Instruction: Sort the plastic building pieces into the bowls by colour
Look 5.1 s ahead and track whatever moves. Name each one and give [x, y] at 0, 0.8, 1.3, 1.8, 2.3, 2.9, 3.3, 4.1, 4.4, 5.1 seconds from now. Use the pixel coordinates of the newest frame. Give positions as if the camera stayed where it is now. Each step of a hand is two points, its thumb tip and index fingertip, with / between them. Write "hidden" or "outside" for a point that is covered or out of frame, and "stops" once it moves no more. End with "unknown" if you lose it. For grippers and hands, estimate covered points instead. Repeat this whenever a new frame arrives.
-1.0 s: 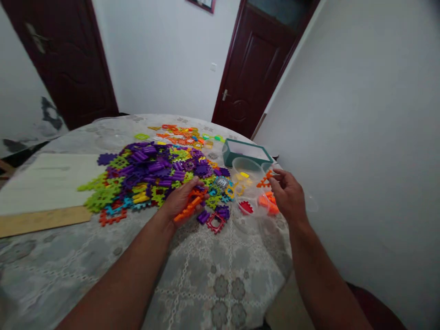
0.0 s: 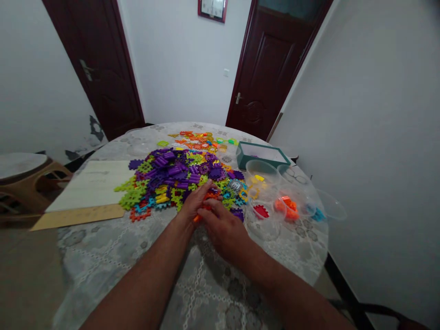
bunch of orange pieces: [205, 206] [212, 200] [216, 207] [221, 211] [222, 207] [219, 203] [216, 206] hidden hidden hidden
orange toothed piece: [198, 217] [291, 204] hidden hidden hidden hidden hidden hidden hidden hidden
orange toothed frame: hidden hidden hidden hidden hidden hidden [218, 201] [291, 201] [290, 200] [293, 203]
orange toothed frame: hidden hidden hidden hidden hidden hidden hidden [216, 202] [218, 201] [246, 196]
small dark purple piece: hidden hidden [221, 196] [229, 199] [246, 185] [250, 162] hidden hidden hidden hidden
left hand: [213, 178]/[216, 187] [206, 176]/[220, 183] [215, 181]/[230, 189] [225, 189]/[232, 202] [223, 188]/[229, 191] [216, 182]/[227, 187] [218, 183]/[229, 189] [218, 205]/[227, 189] [221, 204]/[227, 191] [226, 196]/[228, 189]
right hand: [208, 221]/[197, 214] [302, 196]/[301, 191] [229, 204]/[222, 199] [232, 201]/[224, 196] [246, 188]/[243, 190] [255, 163]/[249, 163] [226, 201]/[218, 191] [299, 195]/[298, 190] [281, 197]/[277, 194] [251, 207]/[246, 205]

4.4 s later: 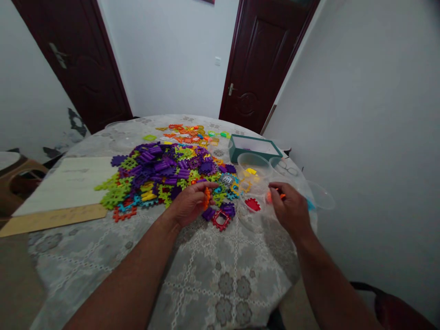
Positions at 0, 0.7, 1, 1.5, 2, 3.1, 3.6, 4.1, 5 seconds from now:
orange toothed frame: [207, 197] [236, 191] [291, 185] [285, 197] hidden hidden hidden hidden hidden
red toothed frame: [221, 220] [221, 220] [221, 220] [221, 222] [220, 220] [250, 202] stops
bunch of purple pieces: hidden [231, 209] [231, 209] [231, 209] [231, 209] [207, 216] [208, 208] [210, 210] [220, 197]
left hand: [210, 200]/[216, 187] [215, 191]/[218, 185] [223, 206]/[224, 193] [220, 230]/[222, 218] [226, 230]/[229, 204] [206, 227]/[213, 192] [204, 211]/[210, 201] unknown
right hand: [271, 190]/[267, 187] [240, 202]/[235, 200] [289, 192]/[285, 185] [236, 229]/[226, 213] [231, 226]/[222, 220] [221, 218]/[215, 212] [211, 207]/[212, 206] [213, 209]/[215, 208] [219, 208]/[218, 206]

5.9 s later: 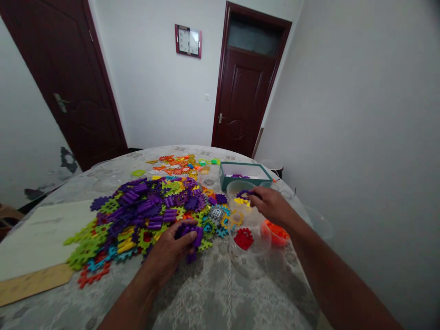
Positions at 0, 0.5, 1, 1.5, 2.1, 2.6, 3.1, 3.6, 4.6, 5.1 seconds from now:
bunch of purple pieces: [190, 238] [190, 237] [190, 236] [189, 234] [189, 237] [189, 238] [190, 238] [189, 248] hidden hidden
purple toothed frame: [244, 195] [235, 175] hidden hidden hidden hidden hidden hidden hidden hidden
purple ridged piece: hidden hidden [194, 232] [235, 172] [230, 178] hidden hidden hidden hidden hidden
purple ridged piece: hidden hidden hidden [188, 231] [192, 238] [227, 176] [228, 178] hidden hidden hidden
bunch of mixed-colour pieces: hidden hidden hidden hidden hidden hidden [204, 228] [204, 228] [193, 234] [189, 240]
left hand: [199, 231]/[196, 223] [198, 231]/[194, 222] [197, 232]/[197, 222] [189, 233]/[192, 222] [193, 233]/[196, 222] [196, 230]/[193, 226] [197, 233]/[194, 218] [196, 229]/[195, 223] [187, 233]/[190, 223] [193, 265]/[185, 231]
right hand: [249, 196]/[247, 201] [240, 177]/[236, 177] [202, 243]/[193, 227] [237, 175]/[238, 166] [199, 240]/[196, 235] [231, 178]/[228, 175] [209, 206]/[204, 206] [214, 207]/[212, 209] [203, 215]/[212, 201] [196, 217]/[208, 211]

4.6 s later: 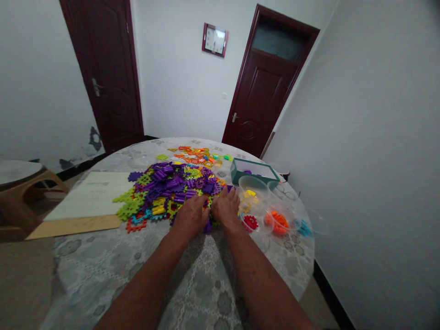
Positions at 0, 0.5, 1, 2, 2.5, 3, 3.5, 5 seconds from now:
bunch of mixed-colour pieces: [211, 209] [206, 214] [208, 213] [216, 220] [215, 221] [213, 220] hidden [202, 203]
left hand: [206, 208]/[209, 201] [207, 234]/[203, 207] [204, 224]/[208, 204] [212, 232]/[217, 209] [206, 228]/[212, 209] [207, 223]/[211, 209] unknown
right hand: [218, 197]/[226, 188] [212, 199]/[221, 196] [207, 212]/[208, 204] [222, 209]/[215, 205] [225, 208]/[213, 210] unknown

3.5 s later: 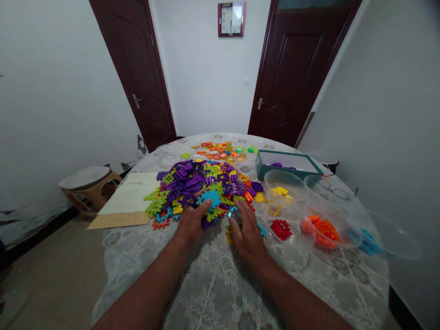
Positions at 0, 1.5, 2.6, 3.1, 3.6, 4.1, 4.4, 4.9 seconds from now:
bunch of mixed-colour pieces: hidden [217, 204] [231, 217] [232, 216] [231, 218] [233, 223] [233, 222] [232, 218]
lime green toothed piece: hidden hidden [241, 197] [266, 194] [324, 184] hidden hidden hidden
lime green toothed piece: hidden hidden hidden hidden hidden [247, 205] [258, 198] [282, 203]
solid light blue gear: hidden [218, 195] [232, 207] [232, 207] [232, 208] [234, 213] [234, 212] [233, 208]
right hand: [233, 218]/[235, 203] [242, 231]/[234, 223] [245, 197]/[242, 197] [272, 190]/[271, 189] [335, 178]/[329, 177] [255, 203]/[250, 196] [267, 195]/[261, 187] [324, 178]/[323, 170]

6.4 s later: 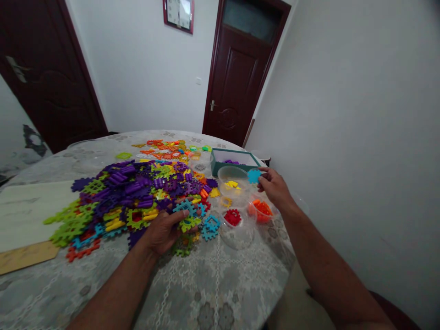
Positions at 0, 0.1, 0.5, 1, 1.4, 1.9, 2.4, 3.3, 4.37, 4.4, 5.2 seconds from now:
bunch of mixed-colour pieces: [188, 217] [188, 216] [189, 216] [192, 220] [193, 224] [189, 228] [189, 220] [184, 223] [190, 233] [191, 233] [187, 220]
solid light blue gear: [254, 176] [262, 176] [288, 185] [285, 212] [285, 212] [285, 212] [285, 212] [285, 212] [285, 212] [285, 212] hidden
light blue toothed frame: [185, 210] [184, 209] [188, 208] [192, 211] [191, 215] [185, 216] [265, 188] [284, 208] hidden hidden hidden
lime green toothed frame: [190, 223] [190, 223] [195, 221] [196, 225] [192, 233] [188, 236] [184, 226] [184, 223] [251, 192] [251, 192] hidden
purple toothed piece: hidden hidden hidden hidden hidden hidden hidden hidden [185, 216] [184, 216] [218, 167]
left hand: [193, 213]/[191, 196] [192, 213]/[191, 197] [193, 214]/[191, 198] [196, 216]/[194, 199] [198, 220]/[199, 203] [196, 221]/[199, 205] [190, 213]/[194, 203] [191, 213]/[194, 204] [200, 228]/[204, 215] [200, 230]/[204, 216] [186, 211]/[193, 205]
right hand: [258, 179]/[257, 170] [267, 178]/[266, 169] [293, 187]/[290, 179] [286, 195]/[280, 189] [210, 210]/[203, 204] [196, 212]/[191, 208] [270, 191]/[270, 186] [191, 240]/[178, 233] [204, 215]/[191, 213] [199, 218]/[187, 217] [222, 166]/[217, 163]

